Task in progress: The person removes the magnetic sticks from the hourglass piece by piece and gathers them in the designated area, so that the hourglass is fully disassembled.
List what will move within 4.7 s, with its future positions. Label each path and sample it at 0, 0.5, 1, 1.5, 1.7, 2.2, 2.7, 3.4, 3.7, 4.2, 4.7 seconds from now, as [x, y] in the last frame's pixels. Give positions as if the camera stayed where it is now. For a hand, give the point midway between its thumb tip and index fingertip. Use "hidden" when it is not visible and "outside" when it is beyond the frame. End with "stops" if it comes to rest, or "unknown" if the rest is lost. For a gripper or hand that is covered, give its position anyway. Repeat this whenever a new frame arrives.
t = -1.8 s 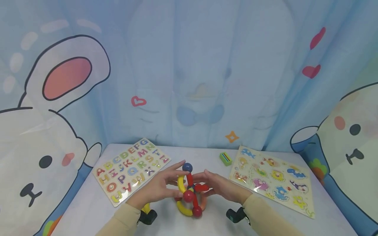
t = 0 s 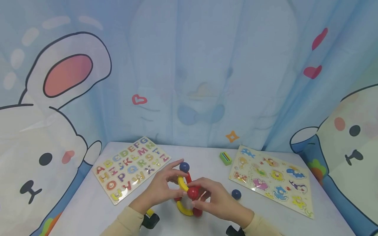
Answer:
red magnetic ball: [193, 193] [193, 192] [195, 190] [213, 183] [233, 182] [249, 191] [247, 193] stops
right hand: [199, 191] [197, 191] [200, 188] [218, 181] [236, 180] [254, 190] [252, 191] [252, 191] [252, 191] [254, 184] [209, 173]

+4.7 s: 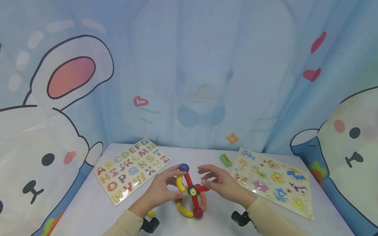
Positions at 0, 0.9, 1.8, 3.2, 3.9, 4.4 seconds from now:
yellow curved magnetic stick: [180, 184] [179, 183] [177, 183] [160, 196] [153, 203] [153, 201]
left hand: [198, 180] [196, 180] [195, 180] [177, 193] [170, 202] [176, 190]
right hand: [209, 174] [199, 171] [196, 169] stops

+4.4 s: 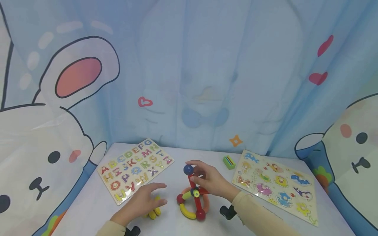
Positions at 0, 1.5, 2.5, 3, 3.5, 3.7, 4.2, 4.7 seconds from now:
blue magnetic ball: [188, 170] [196, 165] [260, 198] stops
left hand: [179, 191] [207, 182] [203, 181] [205, 190] stops
right hand: [199, 170] [205, 165] [266, 195] [265, 196] [265, 195] [265, 196] [259, 188] [213, 189]

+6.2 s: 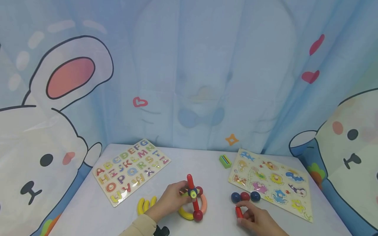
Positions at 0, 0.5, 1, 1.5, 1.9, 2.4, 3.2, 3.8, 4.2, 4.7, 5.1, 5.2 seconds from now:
lime green magnetic stick: [193, 194] [193, 194] [193, 194] [193, 194] [193, 194] [194, 194] [238, 201] [248, 214] stops
right hand: [244, 210] [243, 214] [243, 214] [245, 214] [216, 196] [201, 193] [243, 197] [253, 213] [253, 213] [255, 214] [233, 193] [220, 186]

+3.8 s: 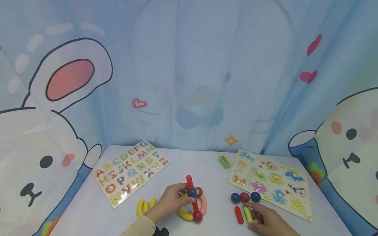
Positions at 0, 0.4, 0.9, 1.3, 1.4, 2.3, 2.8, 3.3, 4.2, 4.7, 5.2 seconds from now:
red magnetic stick: [190, 182] [190, 182] [190, 182] [190, 182] [190, 182] [191, 181] [198, 181] [254, 203] [254, 217] stops
right hand: [252, 214] [252, 213] [254, 214] [232, 194] [220, 187] [199, 181] [207, 176] [258, 201] [259, 215] [260, 215] [232, 194]

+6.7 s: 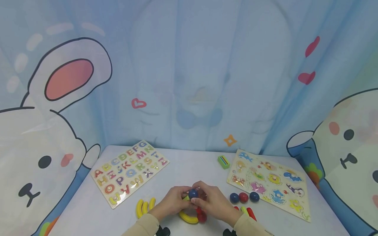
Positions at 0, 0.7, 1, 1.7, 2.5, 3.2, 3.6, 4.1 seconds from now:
blue magnetic ball: [193, 193] [200, 188] [216, 179] [229, 185] [228, 188] stops
right hand: [201, 191] [209, 183] [224, 174] [236, 182] [234, 186] [233, 180] [211, 202] [207, 205]

